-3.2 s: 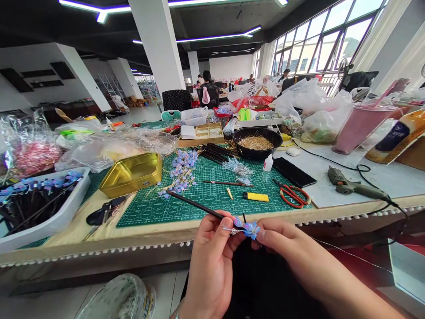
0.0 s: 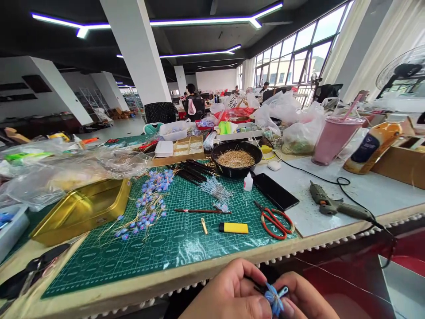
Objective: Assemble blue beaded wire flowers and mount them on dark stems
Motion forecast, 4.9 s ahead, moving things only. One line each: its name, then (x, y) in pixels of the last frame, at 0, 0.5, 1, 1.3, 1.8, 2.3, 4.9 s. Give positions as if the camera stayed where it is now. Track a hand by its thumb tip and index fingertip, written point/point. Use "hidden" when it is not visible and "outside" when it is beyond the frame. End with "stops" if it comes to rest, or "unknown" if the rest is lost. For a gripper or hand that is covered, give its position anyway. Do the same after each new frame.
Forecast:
blue beaded flower on dark stem: (273, 299) (321, 270) (364, 244) (290, 294) (262, 303) (239, 312) outside
left hand: (277, 311)/(266, 290) (257, 201)/(251, 199) (306, 268)/(297, 285) outside outside outside outside

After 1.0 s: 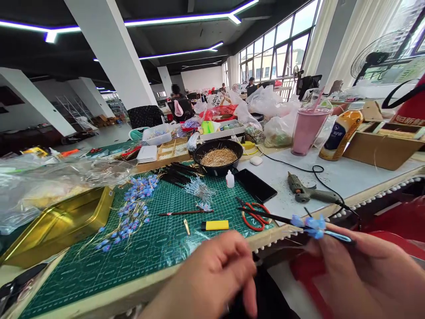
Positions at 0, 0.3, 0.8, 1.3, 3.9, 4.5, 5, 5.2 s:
blue beaded flower on dark stem: (312, 227) (235, 281) (205, 294) (193, 305) outside outside outside outside
left hand: (256, 256)/(249, 273) outside outside outside outside outside outside outside
right hand: (318, 238)/(313, 234) (252, 297)/(246, 307) (222, 312)/(214, 301) (206, 317)/(206, 308) outside outside outside outside

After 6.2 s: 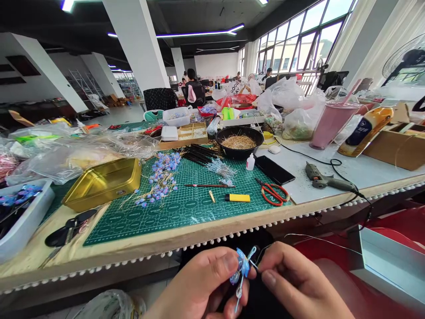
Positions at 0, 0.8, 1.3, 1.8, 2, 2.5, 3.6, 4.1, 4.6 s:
blue beaded flower on dark stem: (242, 264) (247, 283) (247, 279) (244, 274) (244, 273) (247, 275) hidden hidden (239, 287)
thin light blue thread: (256, 267) (252, 284) (253, 280) (253, 276) (264, 243) (257, 276) hidden (274, 278) (259, 261)
left hand: (239, 255)/(252, 283) (245, 289)/(241, 263) (247, 280)/(248, 267) (245, 267)/(248, 270) (246, 264)/(249, 268) (248, 262)/(246, 276) unknown
right hand: (261, 267)/(261, 279) (243, 283)/(243, 275) unknown

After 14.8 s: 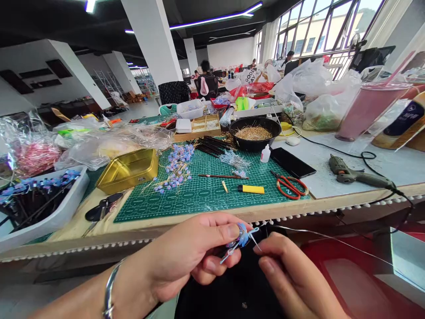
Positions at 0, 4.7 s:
blue beaded flower on dark stem: (242, 235) (227, 234)
thin light blue thread: (256, 243) (251, 257)
left hand: (245, 227)/(252, 235) (228, 229)/(239, 228)
right hand: (266, 253)/(259, 255) (281, 288)/(270, 298)

